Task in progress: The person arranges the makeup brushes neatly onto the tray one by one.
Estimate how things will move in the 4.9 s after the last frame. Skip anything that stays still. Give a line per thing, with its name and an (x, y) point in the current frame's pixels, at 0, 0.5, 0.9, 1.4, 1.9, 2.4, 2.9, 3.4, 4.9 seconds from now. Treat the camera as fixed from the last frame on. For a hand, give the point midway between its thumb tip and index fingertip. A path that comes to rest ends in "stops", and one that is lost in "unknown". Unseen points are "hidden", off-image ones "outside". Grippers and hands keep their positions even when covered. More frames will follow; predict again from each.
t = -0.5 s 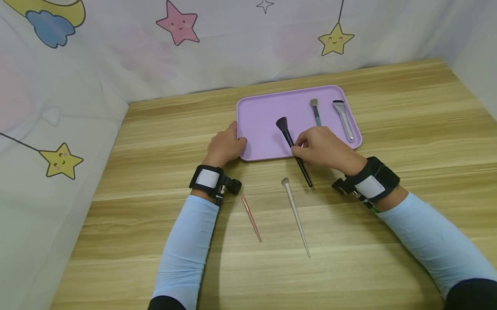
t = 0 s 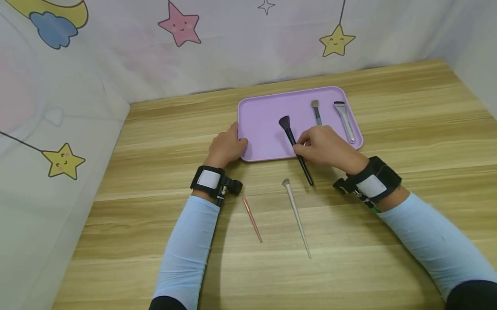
black makeup brush: (297, 151) (296, 146) (296, 144) (295, 140) (292, 136) (290, 131) (291, 131) (286, 129) (286, 128)
right hand: (292, 151) (291, 145) (293, 144) (291, 141) (289, 137) (286, 132) (293, 143) (288, 144) (279, 142)

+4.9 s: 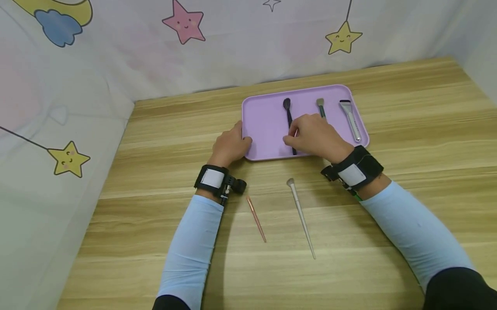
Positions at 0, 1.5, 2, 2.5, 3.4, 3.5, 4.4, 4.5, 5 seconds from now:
right hand: (284, 141) (281, 157) (282, 164) (285, 169) (289, 179) (289, 180) (294, 186) (294, 187) (295, 193)

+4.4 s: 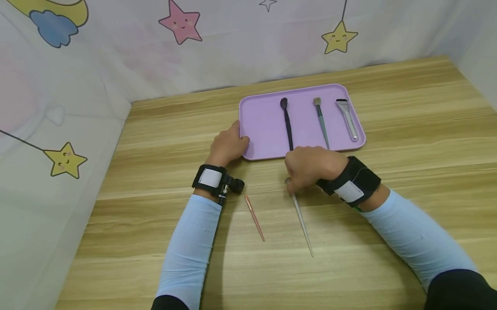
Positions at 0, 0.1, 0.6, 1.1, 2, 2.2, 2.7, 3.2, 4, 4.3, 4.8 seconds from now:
slim white makeup brush: (301, 217) (301, 217) (301, 217) (303, 215) (296, 186) (294, 183) (289, 176) (285, 170) (283, 161) (283, 157) (282, 152)
right hand: (291, 185) (292, 186) (292, 192) (294, 196) (283, 179) (282, 176) (275, 170) (272, 161) (271, 152) (271, 148) (272, 143)

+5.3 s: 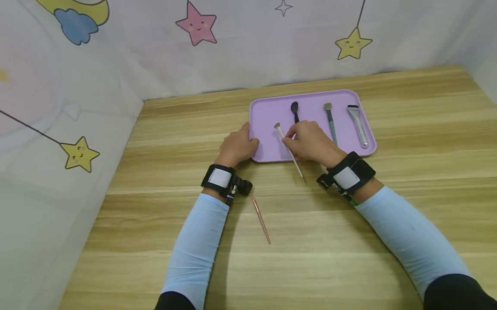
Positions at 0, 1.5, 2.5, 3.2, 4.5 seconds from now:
slim white makeup brush: (290, 151) (280, 134) stops
right hand: (279, 141) (274, 128) (273, 137) (258, 153) (257, 173)

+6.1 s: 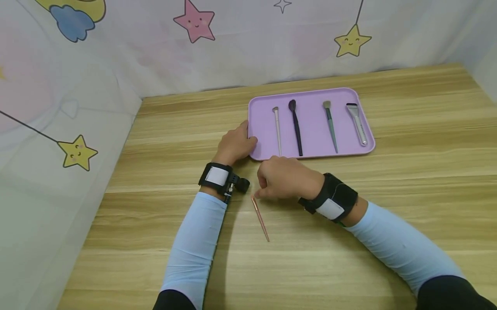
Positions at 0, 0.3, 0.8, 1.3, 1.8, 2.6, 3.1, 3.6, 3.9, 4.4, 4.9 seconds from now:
small rose-gold makeup brush: (260, 218) (260, 218) (260, 218) (260, 218) (262, 213) (261, 205) (262, 189) (263, 173) (266, 168) (269, 157) (272, 151)
right hand: (257, 194) (256, 196) (256, 202) (256, 210) (258, 210) (263, 204) (263, 192) (266, 179) (267, 172) (266, 162) (268, 156)

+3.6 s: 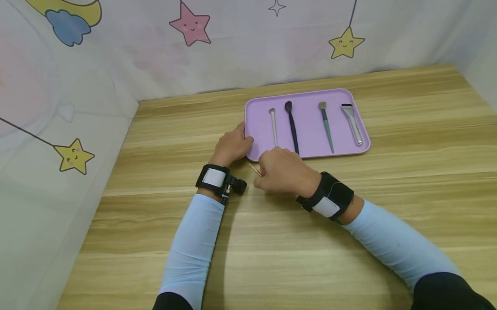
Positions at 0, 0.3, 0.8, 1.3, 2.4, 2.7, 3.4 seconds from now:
small rose-gold makeup brush: (260, 174) (262, 169) (265, 158) (268, 151) (268, 142) (268, 140) (260, 139)
right hand: (263, 180) (263, 173) (262, 163) (265, 157) (265, 146) (264, 144) (254, 144)

